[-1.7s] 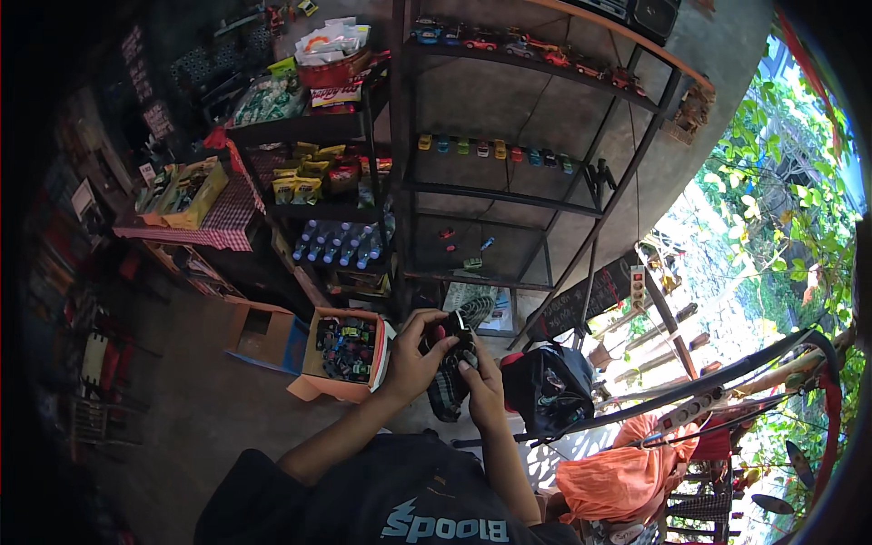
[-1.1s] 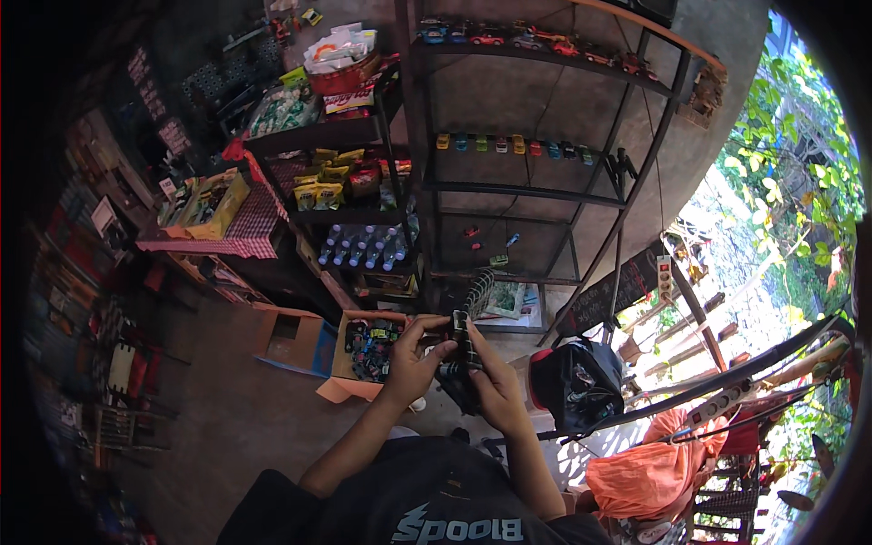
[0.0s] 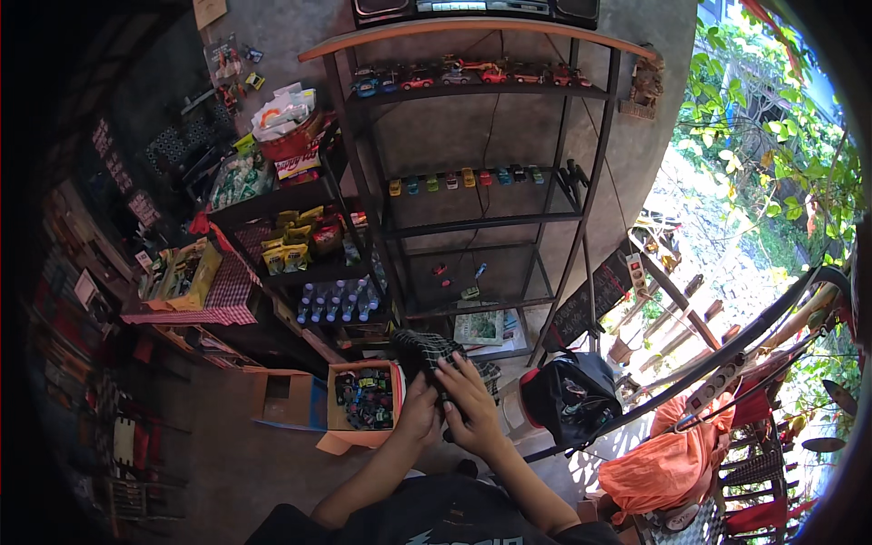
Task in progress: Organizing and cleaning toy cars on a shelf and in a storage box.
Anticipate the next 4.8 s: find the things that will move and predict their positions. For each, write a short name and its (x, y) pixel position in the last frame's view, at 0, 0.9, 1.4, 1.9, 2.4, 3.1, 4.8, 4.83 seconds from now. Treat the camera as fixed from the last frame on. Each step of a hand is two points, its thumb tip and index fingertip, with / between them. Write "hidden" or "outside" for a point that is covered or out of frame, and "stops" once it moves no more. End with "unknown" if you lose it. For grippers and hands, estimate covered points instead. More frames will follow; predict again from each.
dark checkered cloth: (428, 360) (443, 365) (466, 365) (469, 395) (461, 397) (462, 393) (458, 400) (458, 404)
yellow toy car: hidden (468, 386) (460, 380) (452, 374) (446, 377) (446, 376) hidden hidden
left hand: (439, 378)/(443, 359) (474, 395)/(475, 375) (464, 403)/(472, 375) (458, 389)/(455, 363) (455, 390)/(451, 361) (459, 388)/(454, 357) (450, 390)/(455, 373) (456, 393)/(460, 376)
right hand: (449, 405)/(441, 370) (488, 382)/(471, 367) (488, 373)/(476, 362) (471, 396)/(467, 374) (476, 379)/(457, 360) (476, 372)/(456, 353) (459, 389)/(461, 355) (466, 383)/(466, 352)

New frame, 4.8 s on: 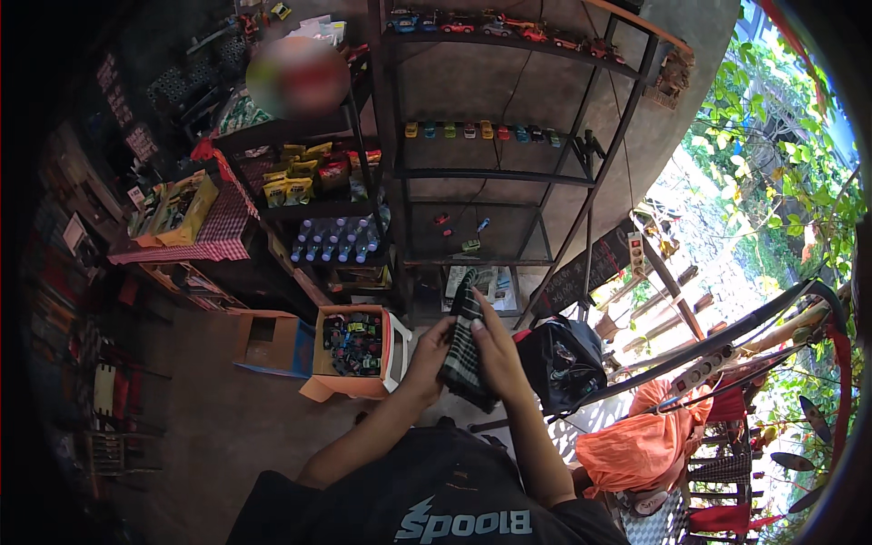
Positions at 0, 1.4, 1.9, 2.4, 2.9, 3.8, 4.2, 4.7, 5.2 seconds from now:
dark checkered cloth: (463, 347) (459, 333) (452, 325) (462, 320) (456, 319) (482, 319) (469, 338) (468, 331) (464, 309)
yellow toy car: hidden (438, 320) (428, 315) hidden hidden hidden (443, 323) (446, 308) (442, 301)
left hand: (460, 338)/(465, 321) (455, 333)/(444, 299) (442, 323)/(434, 299) (460, 336)/(453, 306) (455, 333)/(462, 312) (463, 329)/(466, 299) (459, 336)/(454, 314) (455, 321)/(450, 301) (458, 308)/(458, 288)
right hand: (474, 326)/(475, 295) (467, 337)/(472, 294) (464, 344)/(462, 303) (474, 334)/(473, 295) (468, 323)/(466, 284) (504, 311)/(505, 286) (480, 326)/(471, 303) (484, 325)/(485, 288) (463, 351)/(481, 294)

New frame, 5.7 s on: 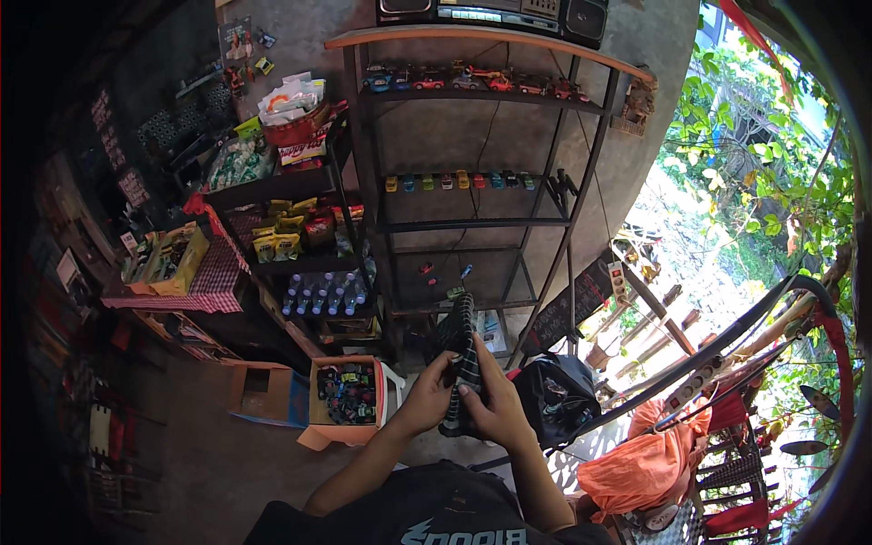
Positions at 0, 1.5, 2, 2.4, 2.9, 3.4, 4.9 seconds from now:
dark checkered cloth: (462, 360) (460, 390) (470, 393) (475, 401) (475, 392) (462, 364) (466, 378)
left hand: (465, 382)/(468, 356) (447, 369)/(437, 349) (450, 374)/(449, 354) (460, 390)/(459, 364) (458, 373)/(460, 362) (447, 377)/(458, 361) (473, 398)/(477, 380)
right hand: (465, 390)/(478, 335) (470, 392)/(467, 357) (481, 392)/(481, 364) (480, 396)/(477, 368) (486, 400)/(482, 352) (474, 394)/(462, 356) (494, 367)/(486, 362)

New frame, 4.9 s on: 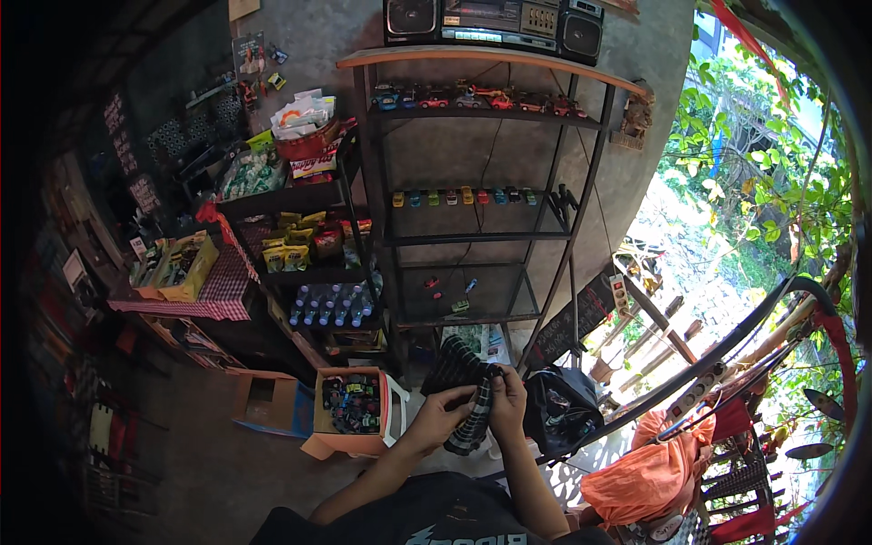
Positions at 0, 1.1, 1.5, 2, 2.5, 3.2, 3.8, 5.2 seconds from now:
dark checkered cloth: (467, 386) (457, 378) (464, 377) (461, 357) (468, 368) (468, 357) (472, 382) (481, 372)
yellow toy car: hidden (440, 363) (454, 370) (461, 371) (457, 360) (466, 362) (470, 355) (467, 351)
left hand: (474, 405)/(479, 388) (452, 383)/(444, 349) (456, 389)/(460, 353) (462, 393)/(465, 352) (458, 381)/(455, 343) (471, 379)/(463, 340) (472, 372)/(467, 336) (470, 361)/(465, 336)
right hand: (495, 374)/(488, 370) (456, 400)/(463, 364) (463, 395)/(474, 354) (463, 392)/(475, 349) (465, 397)/(474, 347) (472, 389)/(481, 339) (466, 395)/(485, 345) (472, 396)/(484, 350)

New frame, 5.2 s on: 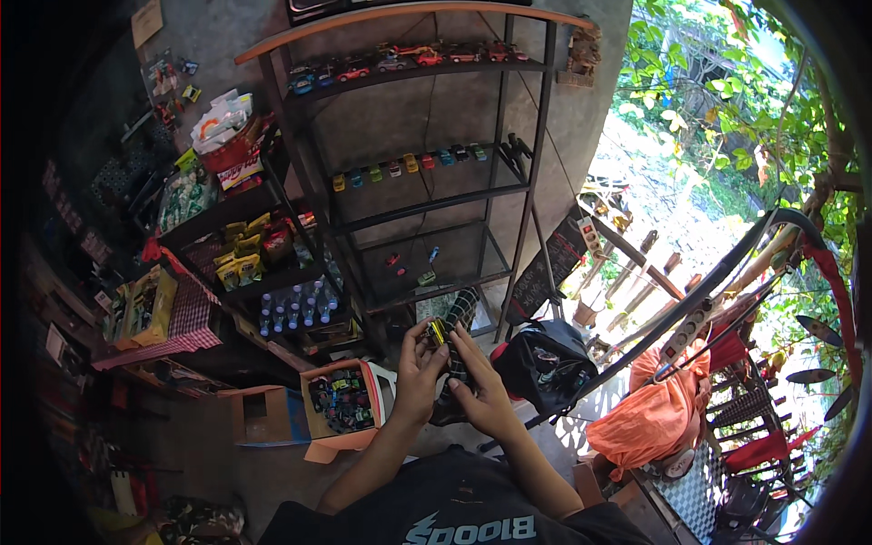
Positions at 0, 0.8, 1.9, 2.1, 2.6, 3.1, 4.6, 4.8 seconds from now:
dark checkered cloth: (456, 357) (499, 352) (509, 380) (506, 389) (501, 388) (501, 362) (476, 321) (474, 302)
yellow toy car: (437, 335) (490, 339) (505, 343) (509, 351) (504, 340) (481, 347) (447, 311) (450, 281)
left hand: (442, 347)/(432, 320) (493, 358)/(484, 319) (504, 350)/(503, 326) (510, 363)/(507, 335) (500, 353)/(496, 317) (479, 347)/(492, 341) (449, 319)/(446, 300) (456, 290)/(447, 269)
right hand: (452, 385)/(455, 334) (494, 381)/(512, 331) (518, 387)/(527, 350) (521, 384)/(530, 347) (514, 388)/(520, 351) (506, 393)/(503, 355) (508, 339)/(495, 314) (502, 319)/(487, 299)

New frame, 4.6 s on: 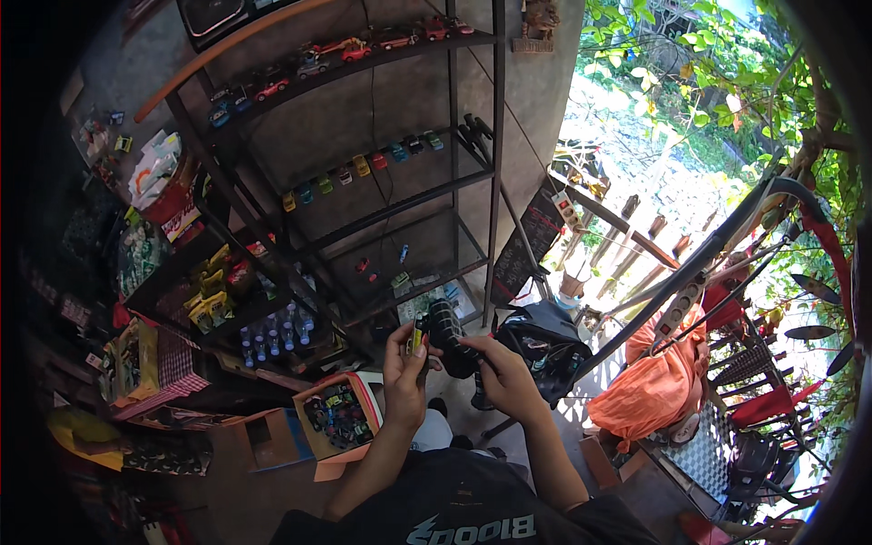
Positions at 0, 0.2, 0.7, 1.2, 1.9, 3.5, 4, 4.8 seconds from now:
dark checkered cloth: (451, 341) (445, 317) (430, 257) (410, 239) (379, 196) (383, 205) stops
yellow toy car: (417, 338) (416, 303) (408, 228) (393, 216) (348, 196) (467, 176) (468, 177) (459, 170)
left hand: (420, 348)/(415, 324) (423, 314)/(411, 289) (414, 239)/(403, 214) (402, 228)/(389, 206) (359, 200)/(341, 187) (457, 205)/(449, 182) (465, 204)/(461, 181) (454, 191)/(449, 173)
right hand: (487, 359)/(469, 336) (478, 337)/(458, 318) (439, 264)/(429, 218) (424, 229)/(409, 193) (392, 224)/(397, 181) (465, 187)/(473, 171) (474, 191)/(476, 171) (470, 191)/(466, 164)

